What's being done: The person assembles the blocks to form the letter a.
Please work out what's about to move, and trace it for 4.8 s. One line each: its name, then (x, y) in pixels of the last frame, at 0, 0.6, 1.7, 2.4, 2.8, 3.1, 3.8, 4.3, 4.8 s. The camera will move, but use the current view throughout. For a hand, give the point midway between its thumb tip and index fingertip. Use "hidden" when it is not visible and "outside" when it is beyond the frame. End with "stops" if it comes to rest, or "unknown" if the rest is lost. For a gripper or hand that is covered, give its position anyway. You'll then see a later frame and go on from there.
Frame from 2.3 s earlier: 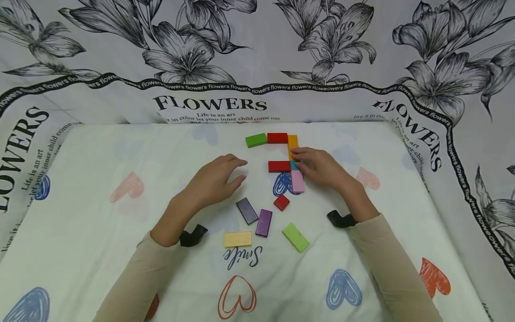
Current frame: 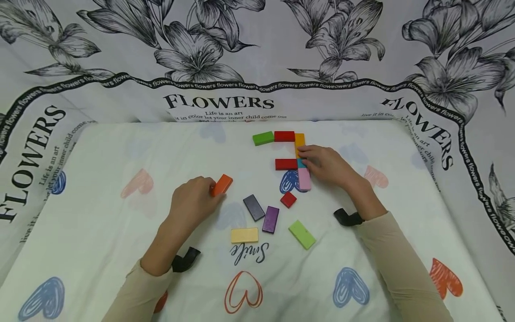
orange rectangular block: (222, 185) (228, 178) (255, 172) (264, 171) stops
left hand: (211, 195) (218, 185) (246, 179) (254, 178) (256, 178) stops

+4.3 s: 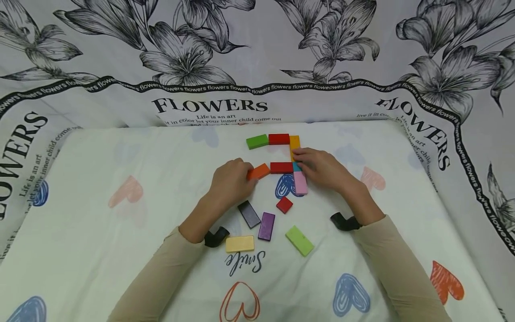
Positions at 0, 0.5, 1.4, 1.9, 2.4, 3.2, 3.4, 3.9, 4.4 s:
dark gray rectangular block: (249, 214) (249, 214) (249, 214) (249, 214) (249, 214) (249, 214) (246, 212) (238, 199) (238, 194)
left hand: (249, 176) (249, 178) (249, 178) (243, 175) (235, 196) (238, 213) (232, 212) (225, 205) (231, 204)

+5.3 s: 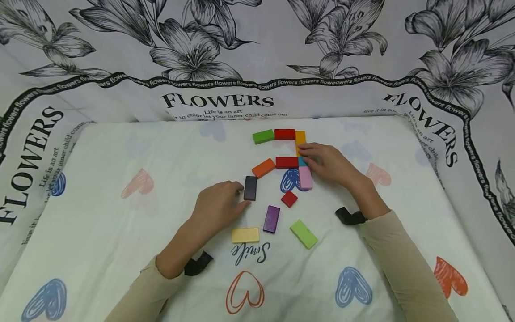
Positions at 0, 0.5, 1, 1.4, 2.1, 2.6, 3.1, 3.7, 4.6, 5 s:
pale yellow rectangular block: (245, 235) (245, 235) (245, 235) (245, 235) (246, 234) (245, 233) (248, 218) (269, 215) (273, 209) (274, 209)
purple rectangular block: (271, 219) (271, 219) (271, 219) (271, 219) (271, 219) (271, 219) (271, 219) (285, 218) stops
left hand: (240, 200) (247, 196) (254, 198) (254, 198) (240, 233) (232, 237) (235, 224) (256, 214) (263, 209) (263, 209)

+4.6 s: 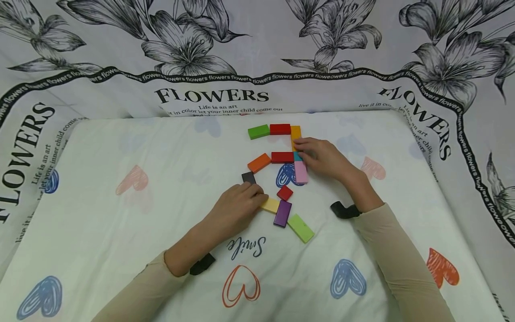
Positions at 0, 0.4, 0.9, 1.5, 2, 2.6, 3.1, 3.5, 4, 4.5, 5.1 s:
left hand: (258, 204) (259, 204) (260, 204) (262, 203) (260, 196) (254, 193) stops

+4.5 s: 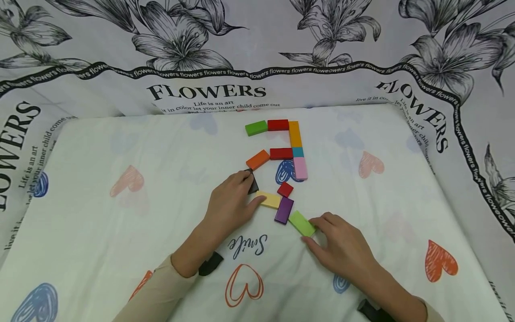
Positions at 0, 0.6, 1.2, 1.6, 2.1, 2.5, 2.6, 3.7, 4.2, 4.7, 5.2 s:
light green rectangular block: (302, 224) (306, 217) (320, 198) (320, 198) (315, 196) (315, 196) (315, 196) (315, 196) (315, 196) (315, 196) (318, 193)
small red square block: (285, 190) (285, 190) (285, 190) (285, 190) (285, 190) (285, 190) (285, 190) (287, 189) (299, 183) (304, 187) (305, 186)
right hand: (301, 234) (308, 226) (322, 208) (323, 207) (317, 199) (295, 196) (289, 195) (282, 191) (295, 185) (300, 190) (302, 191)

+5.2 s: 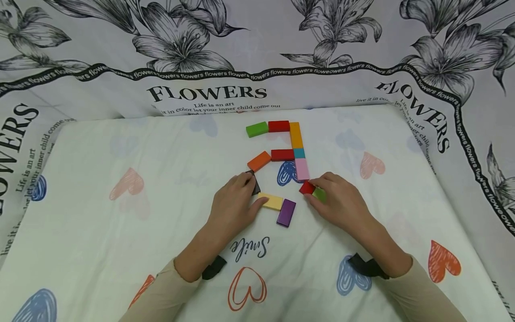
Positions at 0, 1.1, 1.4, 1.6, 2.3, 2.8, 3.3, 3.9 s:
right hand: (304, 192) (325, 207) (321, 203) (308, 208) (283, 213) (286, 214) (293, 212) (292, 204)

